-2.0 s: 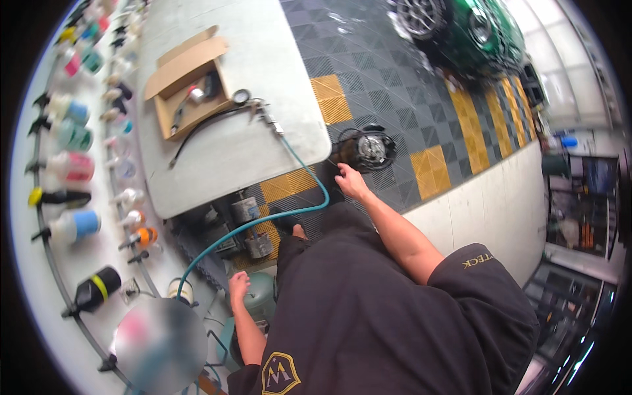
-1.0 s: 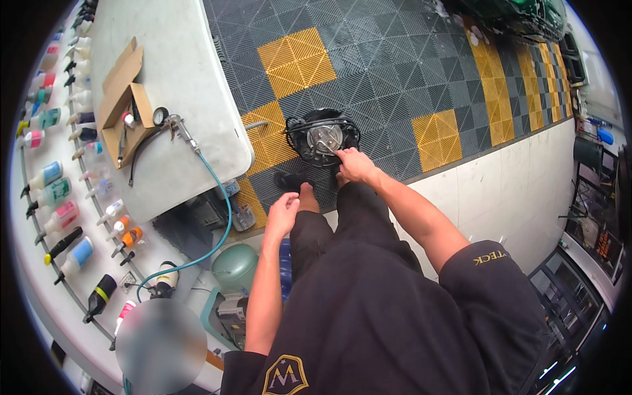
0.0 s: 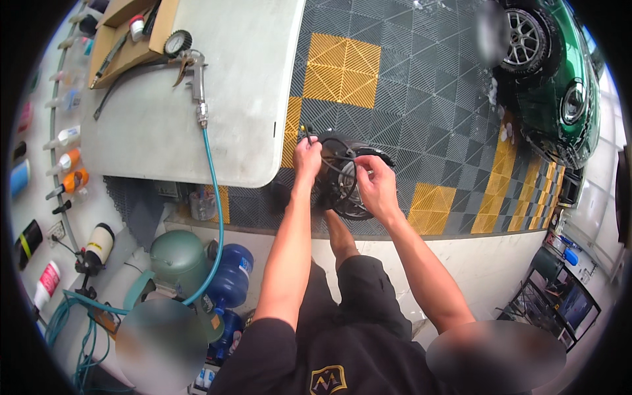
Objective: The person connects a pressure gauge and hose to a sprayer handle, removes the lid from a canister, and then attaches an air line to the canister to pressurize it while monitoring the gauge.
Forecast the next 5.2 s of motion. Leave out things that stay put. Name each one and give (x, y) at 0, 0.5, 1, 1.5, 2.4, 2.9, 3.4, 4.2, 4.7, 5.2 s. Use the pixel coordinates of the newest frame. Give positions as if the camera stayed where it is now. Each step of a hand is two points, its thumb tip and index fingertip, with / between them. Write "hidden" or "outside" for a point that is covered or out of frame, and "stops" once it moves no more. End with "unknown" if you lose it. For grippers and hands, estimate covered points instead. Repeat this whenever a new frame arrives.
black spray wand with yellow trigger: (312, 139) (382, 76) (436, 137) (431, 140) (477, 200) (450, 230) (569, 280) (325, 295) (310, 163) (235, 60)
thin black sprayer hose: (341, 158) (431, 186) (426, 272) (417, 277) (397, 265) (388, 300) (451, 244) (309, 253) (254, 247) (220, 193)
left hand: (321, 144)/(319, 141) (426, 228)/(423, 218) (404, 289)/(409, 280) (397, 289)/(403, 276) (330, 246)/(332, 231) (367, 163)/(368, 152) (403, 152)/(399, 145) (239, 261)/(236, 243) (262, 244)/(260, 238) (230, 208)/(234, 210)
right hand: (361, 166)/(360, 159) (405, 69)/(381, 84) (434, 129)/(427, 144) (438, 129)/(423, 146) (461, 211)/(463, 209) (443, 248)/(444, 245) (556, 274)/(558, 270) (345, 298)/(341, 285) (288, 165)/(294, 168) (224, 67)/(249, 65)

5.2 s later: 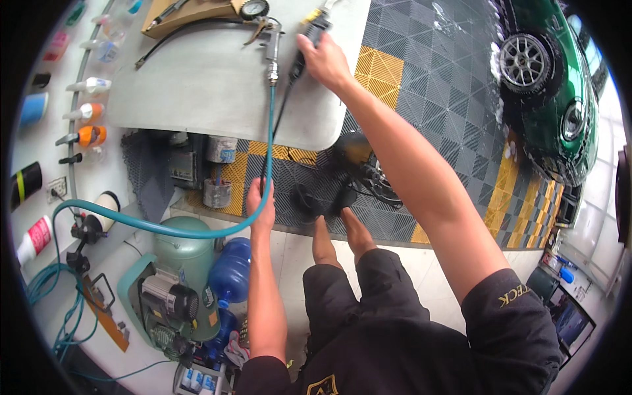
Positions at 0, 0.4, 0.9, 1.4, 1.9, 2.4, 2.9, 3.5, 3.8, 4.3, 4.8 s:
round metal canister lid with wire handle: (375, 176) (375, 176) (375, 176) (375, 176) (375, 176) (375, 176) (375, 176) (388, 167) stops
black spray wand with yellow trigger: (312, 36) (284, 59) stops
thin black sprayer hose: (269, 158) (266, 152) (259, 156) (280, 189) stops
left hand: (269, 180)/(271, 184) (279, 163)/(268, 151) (273, 155)/(266, 148) (342, 198)/(321, 187) (386, 183)/(357, 172) (384, 174)/(355, 175) (363, 183)/(357, 173) (373, 178)/(364, 165) (376, 180)/(368, 171) (376, 175)/(369, 168) (377, 175)/(370, 170)
right hand: (302, 38)/(317, 45) (397, 132)/(390, 123) (409, 188)/(407, 186) (402, 190)/(399, 188) (393, 211)/(389, 197) (405, 176)/(402, 175) (399, 199)/(397, 190) (403, 177)/(400, 176) (399, 168)/(395, 169) (395, 160)/(392, 163) (404, 161)/(398, 163)

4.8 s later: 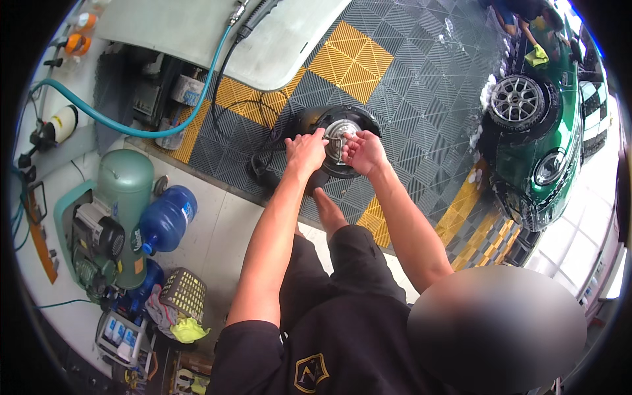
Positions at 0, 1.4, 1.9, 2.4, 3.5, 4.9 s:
round metal canister lid with wire handle: (341, 139) (343, 140) (341, 137) (346, 140) (349, 141) (260, 226)
left hand: (324, 142)/(319, 136) (324, 149)/(323, 137) (332, 151)/(325, 144) (337, 149)/(331, 133) (339, 137)/(331, 133) (255, 231)/(255, 237)
right hand: (357, 137)/(351, 137) (366, 113)/(358, 120) (358, 128)/(355, 132) (361, 162)/(355, 168) (356, 152)/(351, 161) (328, 179)/(336, 175)

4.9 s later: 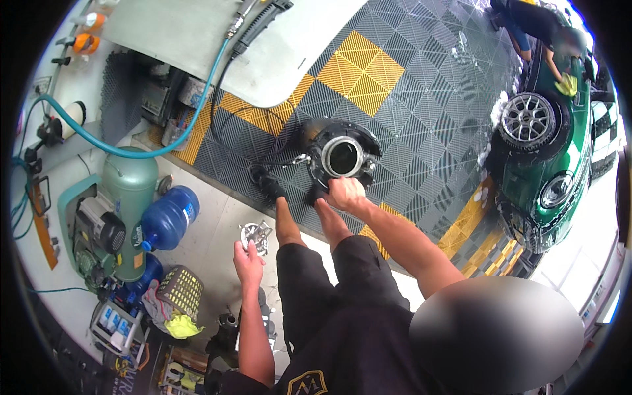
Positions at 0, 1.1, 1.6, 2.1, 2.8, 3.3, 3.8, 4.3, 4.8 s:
black pressure canister: (339, 153) (341, 89) (342, 87) (341, 87) (341, 88) (341, 87) (343, 86) (341, 91) (345, 106)
round metal canister lid with wire handle: (255, 238) (218, 262) (218, 263) (218, 266) (218, 276) (221, 278) (224, 281) (223, 277) (213, 260)
left hand: (250, 242)/(250, 248) (213, 264)/(215, 269) (214, 265)/(215, 270) (214, 268)/(215, 272) (214, 277)/(213, 279) (217, 278)/(217, 282) (220, 282)/(220, 286) (221, 278)/(220, 281) (211, 262)/(209, 264)
right hand: (326, 195)/(334, 191) (350, 75)/(360, 74) (350, 66)/(358, 64) (350, 63)/(356, 60) (349, 61)/(353, 57) (349, 57)/(352, 53) (349, 52)/(351, 48) (351, 79)/(354, 78) (343, 139)/(348, 132)

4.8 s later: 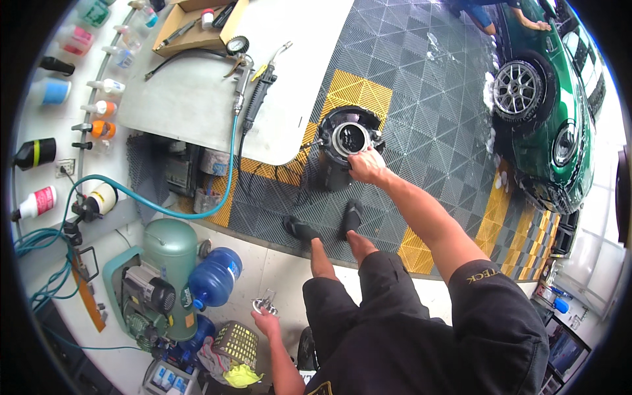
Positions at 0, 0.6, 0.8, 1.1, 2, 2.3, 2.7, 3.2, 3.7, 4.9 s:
black pressure canister: (348, 144) (341, 137) (340, 132) (337, 120) (337, 117) (338, 118) (341, 119) (344, 134) (357, 159) (359, 194)
round metal canister lid with wire handle: (264, 306) (269, 311) (269, 313) (302, 317) (294, 304) (300, 305) (301, 297) (272, 292) (262, 305) (286, 253)
left hand: (262, 308)/(260, 311) (266, 312)/(264, 316) (265, 314)/(264, 317) (296, 318)/(295, 323) (285, 305)/(289, 311) (292, 306)/(296, 312) (293, 300)/(298, 304) (265, 295)/(268, 297) (254, 303)/(256, 306) (283, 262)/(282, 261)
right hand: (353, 173)/(356, 166) (348, 149)/(351, 143) (343, 126)/(347, 122) (330, 84)/(332, 83) (323, 72)/(324, 71) (327, 74)/(329, 73) (334, 87)/(338, 86) (350, 139)/(353, 133) (357, 190)/(358, 187) (367, 229)/(362, 216)

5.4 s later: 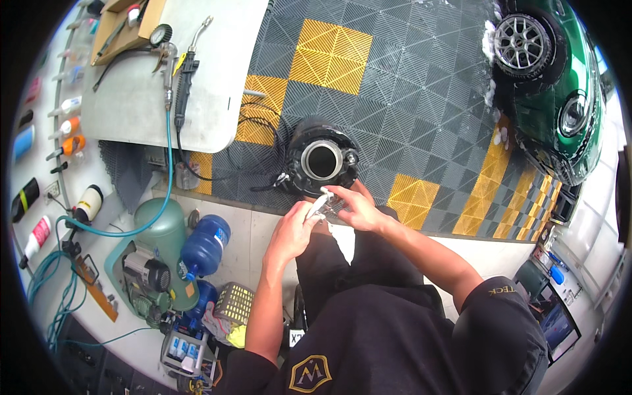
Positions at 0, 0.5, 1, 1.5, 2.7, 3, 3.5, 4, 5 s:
round metal canister lid with wire handle: (321, 206) (319, 186) (328, 173) (326, 173) (327, 160) stops
left hand: (315, 217)/(313, 211) (315, 194)/(312, 192) (320, 170)/(317, 168) (317, 165)/(313, 161) (320, 150)/(308, 154) (302, 155)/(303, 153) (303, 166)/(307, 157) (286, 174)/(289, 166) (325, 186)/(308, 159)
right hand: (342, 215)/(326, 186) (352, 207)/(348, 205) (338, 193)/(338, 202) (334, 183)/(332, 194) (330, 173)/(325, 176) (325, 168)/(319, 171) (327, 171)/(323, 175) (332, 189)/(326, 193) (340, 182)/(346, 176)

